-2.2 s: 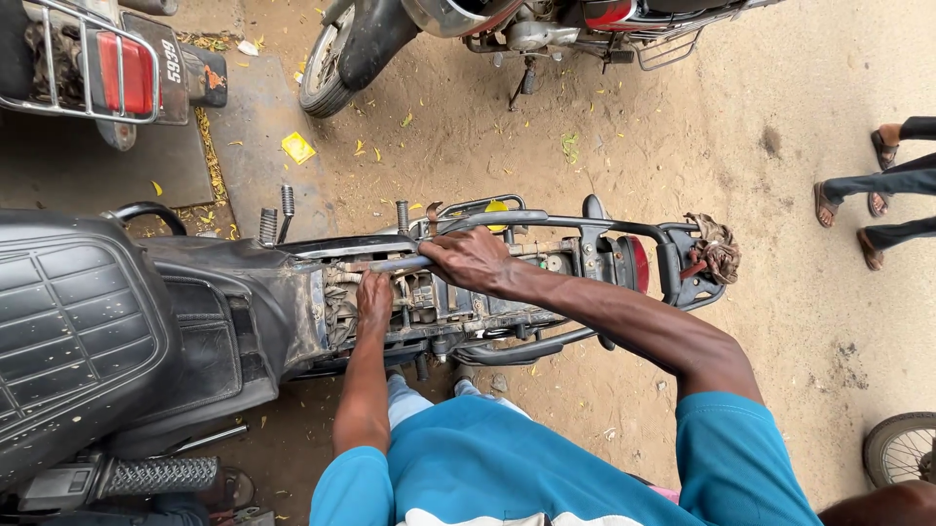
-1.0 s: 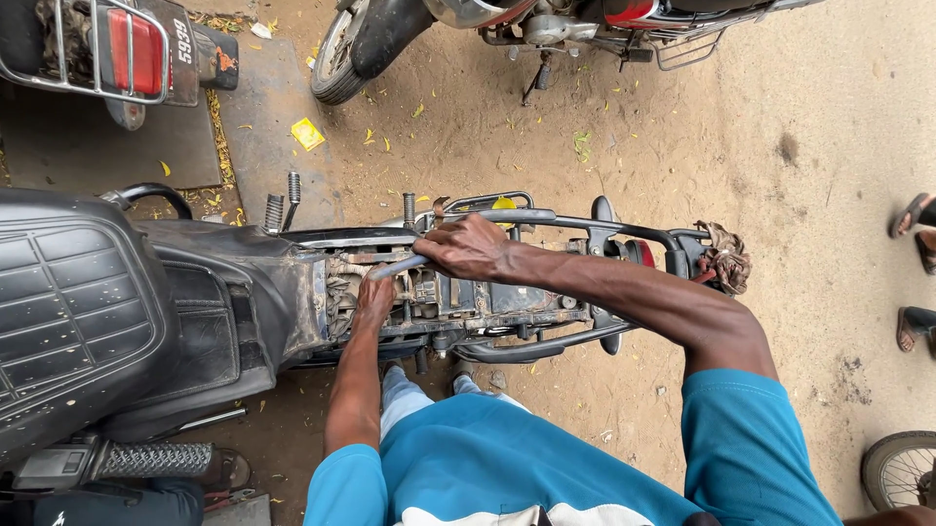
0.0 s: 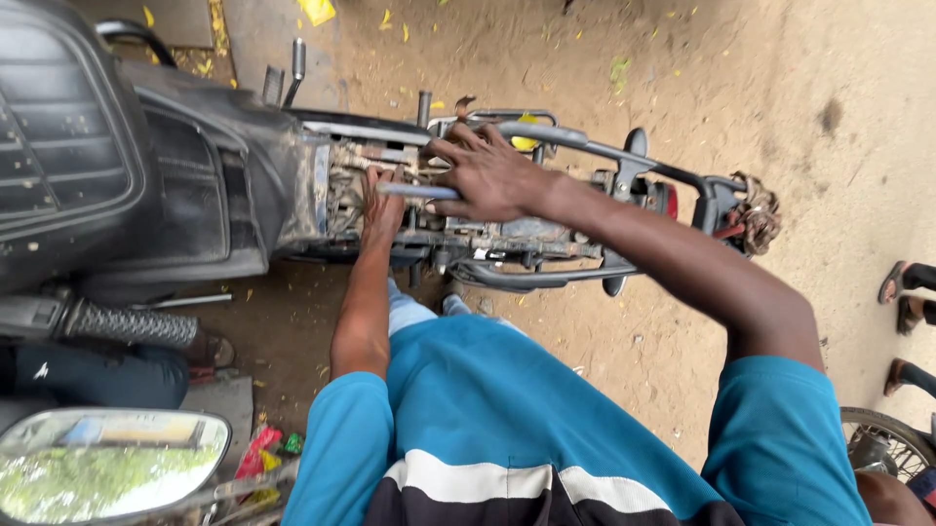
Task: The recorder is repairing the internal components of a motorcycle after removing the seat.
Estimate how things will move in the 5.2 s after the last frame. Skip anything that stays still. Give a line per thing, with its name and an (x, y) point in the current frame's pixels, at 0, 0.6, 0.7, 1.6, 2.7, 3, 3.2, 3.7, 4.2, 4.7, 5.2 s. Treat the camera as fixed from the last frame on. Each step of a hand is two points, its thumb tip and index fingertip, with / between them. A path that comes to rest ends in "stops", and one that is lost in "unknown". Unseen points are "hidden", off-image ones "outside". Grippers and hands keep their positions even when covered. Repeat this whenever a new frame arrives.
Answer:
T-handle socket wrench with blue grip: (443, 193) (432, 172) (431, 172) (440, 180) (446, 184) (434, 169) (449, 159) (442, 176) (439, 186) (448, 203) (449, 205)
left hand: (395, 183)/(396, 170) (386, 177)/(391, 173) (388, 177)/(391, 171) (391, 182)/(386, 157) (390, 188)/(393, 154) (391, 182)/(394, 154) (385, 182)/(392, 152) (405, 186)/(390, 152) (399, 166)/(387, 167) (404, 189)/(387, 172) (404, 189)/(386, 175)
right hand: (433, 214)/(440, 189) (416, 189)/(427, 200) (414, 187)/(423, 199) (427, 193)/(441, 177) (441, 187)/(459, 179) (426, 172)/(449, 168) (447, 167)/(443, 167) (434, 179)/(441, 186) (432, 195)/(434, 187) (441, 207)/(462, 195) (450, 213)/(459, 194)

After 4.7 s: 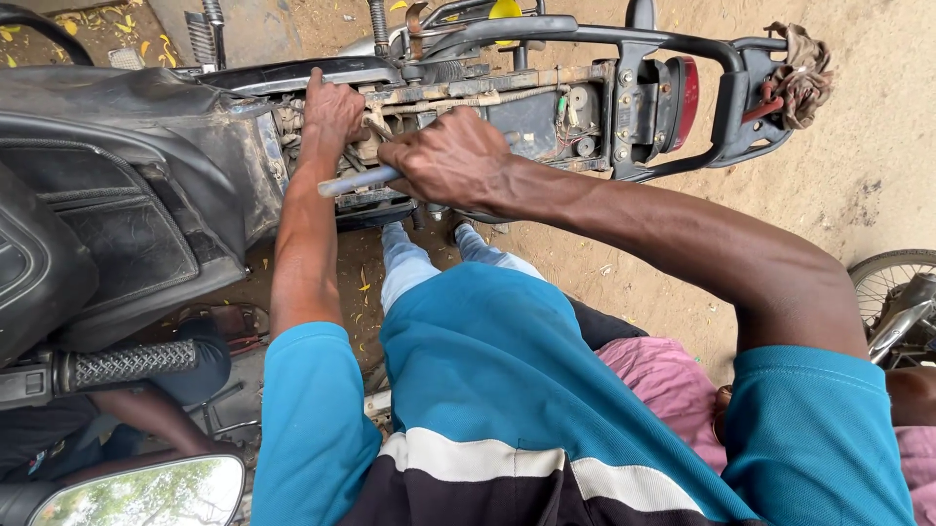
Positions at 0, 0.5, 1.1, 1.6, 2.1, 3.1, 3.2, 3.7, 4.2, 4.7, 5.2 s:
T-handle socket wrench with blue grip: (398, 171) (400, 173) (396, 162) (397, 174) (438, 158) (406, 85) (395, 94) (409, 118) (423, 100) (425, 127) (457, 140)
left hand: (368, 139)/(345, 122) (368, 139)/(344, 126) (361, 121)/(344, 116) (359, 126)/(342, 118) (347, 118)/(344, 89) (352, 113)/(358, 108) (349, 115)/(355, 109) (350, 126)/(362, 103) (357, 116)/(365, 102) (347, 135)/(363, 108) (369, 119)/(379, 110)
right hand: (390, 178)/(413, 159) (402, 182)/(410, 157) (393, 166)/(410, 146) (399, 172)/(415, 153) (416, 169)/(405, 167) (388, 118)/(403, 79) (382, 117)/(375, 97) (415, 179)/(418, 169) (405, 141)/(404, 105) (418, 168)/(405, 163) (434, 132)/(503, 58)

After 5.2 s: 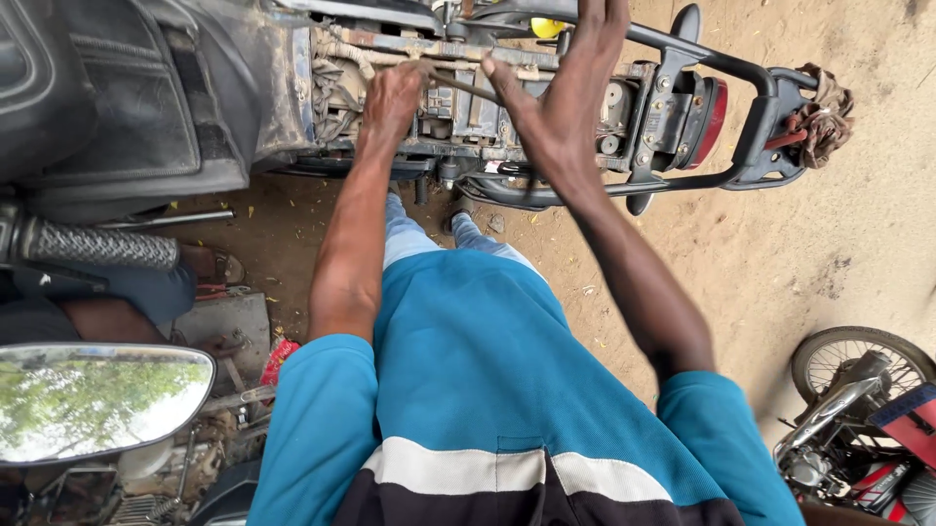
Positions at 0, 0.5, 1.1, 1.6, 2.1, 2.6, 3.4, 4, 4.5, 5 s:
T-handle socket wrench with blue grip: (505, 96) (479, 61) (475, 31) (454, 70) (450, 73) (452, 51) (455, 47) (449, 36) (411, 97) (432, 67)
left hand: (412, 73)/(424, 66) (411, 67)/(418, 52) (398, 60)/(404, 57) (390, 79)/(396, 69) (376, 83)/(387, 70) (384, 71)/(386, 66) (389, 61)/(392, 73) (382, 59)/(387, 58) (384, 49)/(376, 54) (370, 60)/(363, 54)
right hand: (496, 70)/outside (513, 60)/(496, 10) (468, 29)/outside (472, 53)/(448, 47) (481, 96)/(470, 98) (450, 68)/(451, 1) (455, 87)/(456, 13) (447, 74)/(429, 44) (444, 93)/(404, 80) (427, 93)/(460, 45)

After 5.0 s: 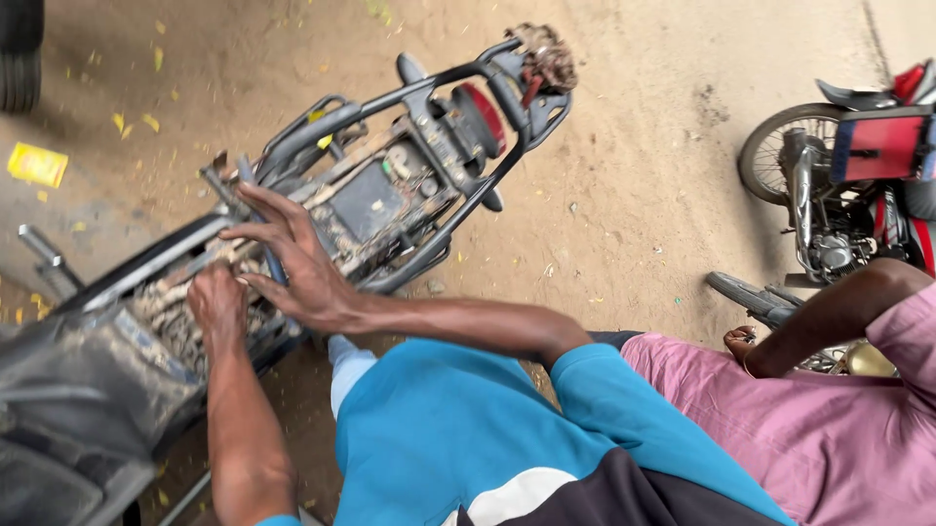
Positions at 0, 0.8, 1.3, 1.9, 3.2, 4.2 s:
T-handle socket wrench with blue grip: (263, 245) (213, 262) (228, 245) (233, 238) (261, 227) (289, 171)
right hand: (238, 285)/(221, 247) (230, 275)/(203, 258) (248, 283)/(225, 289) (230, 254)/(218, 195) (252, 235)/(234, 231) (276, 197)/(269, 178)

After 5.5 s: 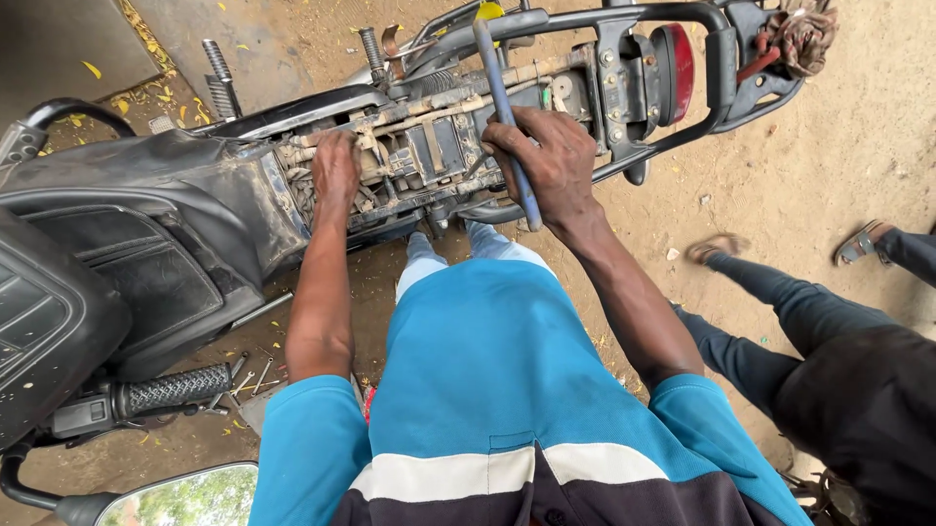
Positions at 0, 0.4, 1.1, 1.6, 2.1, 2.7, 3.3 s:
T-handle socket wrench with blue grip: (507, 124) (526, 110) (475, 120) (502, 140) (517, 136) (517, 144) (522, 147)
small silver bolt: hidden (329, 130) (425, 121) (463, 150) (478, 139) (483, 145) (489, 147)
left hand: (353, 145)/(353, 135) (329, 135)/(326, 121) (415, 129)/(418, 118) (457, 152)/(465, 147) (339, 153)/(335, 142) (343, 143)/(322, 134) (325, 141)/(330, 142)
right hand: (487, 141)/(489, 135) (499, 123)/(504, 114) (438, 143)/(437, 111) (466, 157)/(463, 135) (477, 144)/(477, 127) (482, 153)/(477, 138) (487, 153)/(484, 137)

